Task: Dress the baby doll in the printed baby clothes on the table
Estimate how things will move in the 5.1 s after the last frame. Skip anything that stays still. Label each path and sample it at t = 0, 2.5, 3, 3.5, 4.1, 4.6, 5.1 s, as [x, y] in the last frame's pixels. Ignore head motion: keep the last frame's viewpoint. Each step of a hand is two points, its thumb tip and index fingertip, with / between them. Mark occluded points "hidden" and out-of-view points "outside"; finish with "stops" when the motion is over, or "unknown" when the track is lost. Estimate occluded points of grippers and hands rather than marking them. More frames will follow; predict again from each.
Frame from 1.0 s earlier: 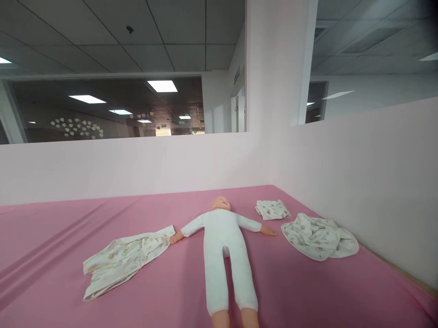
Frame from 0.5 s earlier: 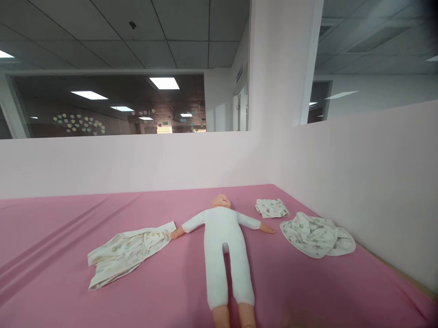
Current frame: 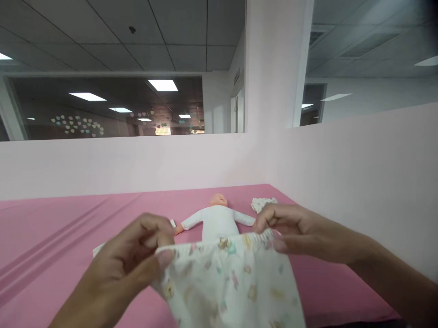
white baby shirt with gray-green print: hidden [302, 229] [310, 214] [322, 190] [231, 256] [221, 243] [235, 232]
cream baby pants with colorful print: [229, 282] hidden hidden [88, 314] stops
right hand: [274, 248]/[260, 242] [314, 233]/[322, 234] unknown

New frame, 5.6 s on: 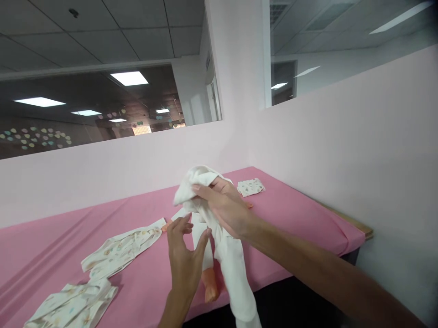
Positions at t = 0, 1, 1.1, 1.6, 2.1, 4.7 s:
white baby shirt with gray-green print: [216, 219] [223, 241] [221, 244] [183, 291] [169, 291] hidden
left hand: [207, 231]/[193, 217] [192, 245]/[190, 254] [179, 242]/[174, 256] [158, 241]/[159, 246] [140, 243]/[141, 245] unknown
right hand: [193, 185]/[192, 189] [232, 164]/[238, 172] [238, 174]/[243, 182] [230, 245]/[236, 251] [217, 246]/[213, 255] unknown

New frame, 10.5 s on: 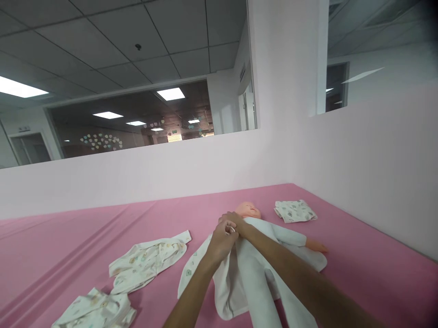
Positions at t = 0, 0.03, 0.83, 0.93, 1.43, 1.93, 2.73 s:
white baby shirt with gray-green print: [226, 278] [225, 277] [226, 251] [226, 250] [226, 248] [230, 254] [292, 255]
left hand: [236, 237]/[237, 229] [236, 240]/[237, 231] [195, 250]/[194, 244] [196, 252]/[197, 246] [181, 248]/[185, 240] [208, 230]/[210, 227] [284, 232]/[283, 224]

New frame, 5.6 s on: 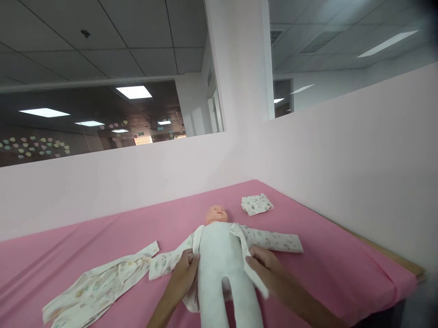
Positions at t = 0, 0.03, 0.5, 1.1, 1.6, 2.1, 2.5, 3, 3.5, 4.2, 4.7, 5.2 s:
white baby shirt with gray-green print: [240, 251] [238, 251] [237, 266] [231, 260] [224, 258] [223, 262] [225, 263] stops
left hand: [199, 253]/[198, 254] [199, 253]/[198, 254] [209, 243]/[207, 231] [216, 225]/[214, 226] [208, 225]/[211, 229] [210, 221]/[213, 226] [211, 225]/[213, 230] [211, 226]/[213, 234] [211, 224]/[213, 232] [212, 235]/[213, 228] [211, 236]/[213, 238] [213, 233]/[216, 236]
right hand: [249, 260]/[260, 267] [244, 263]/[255, 270] [227, 235]/[231, 232] [230, 223]/[231, 228] [220, 216]/[221, 221] [215, 218]/[213, 223] [216, 221]/[213, 223] [219, 228]/[213, 235] [221, 228]/[213, 226] [224, 229]/[222, 233] [220, 227]/[218, 230] [222, 229]/[218, 228]

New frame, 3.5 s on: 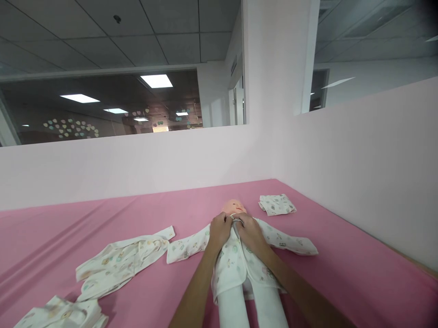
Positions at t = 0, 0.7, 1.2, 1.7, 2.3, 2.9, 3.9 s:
left hand: [229, 216]/[231, 225] [231, 227]/[232, 221] [230, 228]/[231, 231] [232, 226]/[234, 229] [233, 227]/[235, 232] [233, 229]/[236, 231] [236, 231]/[237, 232]
right hand: [239, 222]/[231, 218] [244, 223]/[241, 227] [240, 220]/[237, 224] [242, 223]/[237, 222] [242, 223]/[239, 223] [238, 225]/[236, 227] [241, 225]/[240, 230]

